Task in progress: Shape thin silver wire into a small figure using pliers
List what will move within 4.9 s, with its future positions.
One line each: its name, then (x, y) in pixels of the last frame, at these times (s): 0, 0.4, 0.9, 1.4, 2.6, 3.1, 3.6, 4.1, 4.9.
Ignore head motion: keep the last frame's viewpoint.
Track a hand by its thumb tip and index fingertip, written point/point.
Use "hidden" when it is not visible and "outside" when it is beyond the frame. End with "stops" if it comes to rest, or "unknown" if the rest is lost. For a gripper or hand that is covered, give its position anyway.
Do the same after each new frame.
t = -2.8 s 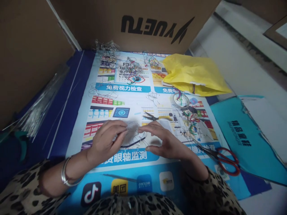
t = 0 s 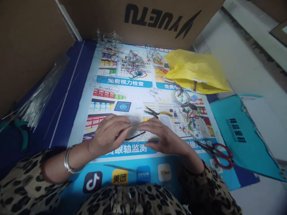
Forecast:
small silver wire figure: (135, 124) (135, 123) (134, 123) (135, 124) (134, 125) (132, 126) (131, 128) stops
left hand: (128, 128)/(132, 127) (129, 126)/(132, 126) (128, 125)/(130, 125) (129, 126)/(130, 125) (128, 123)/(129, 123) (128, 121)/(129, 123) (127, 126)/(128, 130) (109, 138)/(127, 137) (113, 139)/(125, 136)
right hand: (145, 146)/(136, 129) (145, 144)/(136, 129) (142, 146)/(136, 129) (139, 148)/(136, 135) (134, 151)/(134, 134) (133, 149)/(134, 143) (134, 145)/(135, 142) stops

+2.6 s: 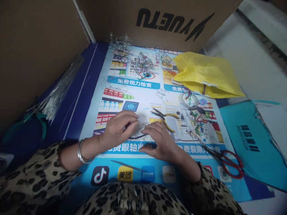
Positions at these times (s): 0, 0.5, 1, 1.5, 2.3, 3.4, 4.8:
small silver wire figure: (141, 124) (140, 125) (139, 127) (137, 129) (138, 129) (145, 125) (140, 124)
left hand: (136, 122)/(138, 122) (137, 120)/(137, 122) (135, 124)/(136, 128) (117, 135)/(135, 135) (121, 137)/(133, 135) (139, 127)/(142, 126) (138, 126)/(138, 117)
right hand: (140, 150)/(141, 133) (140, 148)/(140, 142) (141, 143)/(141, 141) (141, 144)/(142, 143) (141, 145)/(143, 143) (141, 140)/(144, 122) (145, 137)/(143, 123)

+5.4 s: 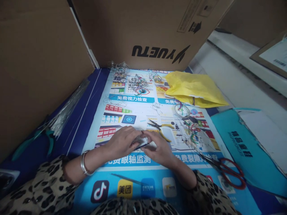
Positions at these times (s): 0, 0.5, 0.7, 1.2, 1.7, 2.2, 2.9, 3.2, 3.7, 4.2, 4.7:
left hand: (138, 142)/(142, 135) (138, 138)/(142, 133) (136, 137)/(139, 130) (136, 137)/(141, 135) (137, 140)/(143, 130) (138, 138)/(143, 129) (138, 135)/(142, 129) (138, 135)/(142, 128) (138, 137)/(141, 129) (138, 139)/(142, 130) (146, 149)/(144, 126)
right hand: (143, 147)/(142, 132) (143, 147)/(143, 130) (143, 147)/(144, 131) (145, 145)/(143, 133) (146, 145)/(143, 132) (146, 141)/(142, 132) (145, 139)/(141, 129) (145, 139)/(142, 130) (145, 139)/(143, 129) (145, 135)/(141, 130) (148, 131)/(145, 128)

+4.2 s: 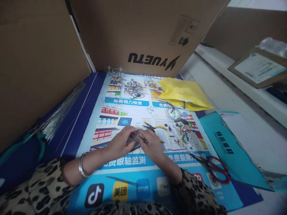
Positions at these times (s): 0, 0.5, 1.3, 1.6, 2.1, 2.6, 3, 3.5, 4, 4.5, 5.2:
small silver wire figure: (137, 137) (138, 137) (136, 134) (134, 131) (137, 132) (134, 137) (134, 135) (133, 129) (132, 133) (130, 133) (141, 100)
left hand: (134, 140)/(138, 131) (141, 150)/(139, 127) (141, 148)/(136, 115) (138, 143)/(134, 115) (134, 132)/(140, 128) (141, 140)/(142, 138) (142, 137)/(141, 135) (124, 120)/(133, 123) (123, 120)/(133, 123) (123, 119)/(133, 122) (128, 122)/(135, 124)
right hand: (140, 137)/(136, 132) (143, 133)/(140, 130) (137, 126)/(133, 125) (138, 124)/(136, 122) (142, 124)/(140, 122) (136, 129)/(134, 127) (139, 125)/(138, 123) (141, 126)/(137, 124) (138, 128)/(133, 127) (137, 128)/(133, 128) (147, 99)/(144, 98)

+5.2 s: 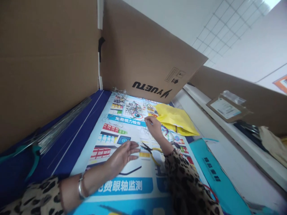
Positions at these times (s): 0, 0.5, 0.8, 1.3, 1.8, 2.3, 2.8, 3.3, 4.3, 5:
small silver wire figure: (142, 121) (135, 117) (135, 117) (136, 115) (137, 115) hidden hidden hidden hidden hidden
yellow-handled pliers: (151, 150) (151, 150) (151, 150) (151, 150) (151, 150) (151, 150) (151, 150) (151, 150) (151, 150) (161, 159)
bent silver wire piece: hidden hidden hidden hidden hidden (148, 132) (140, 140) (134, 151) (136, 155) (136, 155)
bent silver wire piece: hidden hidden hidden hidden hidden hidden hidden hidden (107, 129) (121, 154)
left hand: (130, 141)/(136, 144) (133, 143)/(137, 147) (133, 143)/(137, 147) (134, 144)/(138, 147) (135, 146)/(138, 148) (137, 148)/(138, 150) (138, 151)/(140, 154) (143, 189)/(144, 187) (118, 138)/(120, 133) (120, 164)/(115, 165)
right hand: (147, 120)/(145, 120) (139, 117)/(137, 116) (139, 117)/(136, 115) (140, 120)/(138, 115) (149, 124)/(147, 117) (145, 134)/(145, 127) (144, 140)/(140, 135) (136, 156)/(130, 151) (146, 149)/(143, 146) (157, 159)/(154, 153)

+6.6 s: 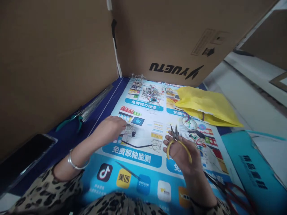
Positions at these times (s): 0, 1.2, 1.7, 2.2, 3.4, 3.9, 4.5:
yellow-handled pliers: (176, 140) (168, 140) (179, 136) (174, 136) (178, 137) (181, 132) (183, 135)
bent silver wire piece: (128, 129) (130, 128) (136, 128) (138, 129) (145, 130) stops
left hand: (125, 127)/(126, 128) (123, 127)/(125, 124) (130, 125)/(132, 123) (131, 125)/(132, 124) (145, 139)/(146, 142) (148, 147)/(152, 145) (148, 151)/(152, 150)
right hand: (182, 136)/(168, 133) (175, 142)/(169, 132) (175, 144)/(170, 135) (172, 148)/(172, 151) (170, 147)/(170, 146) (170, 145)/(169, 146) (176, 145)/(175, 144)

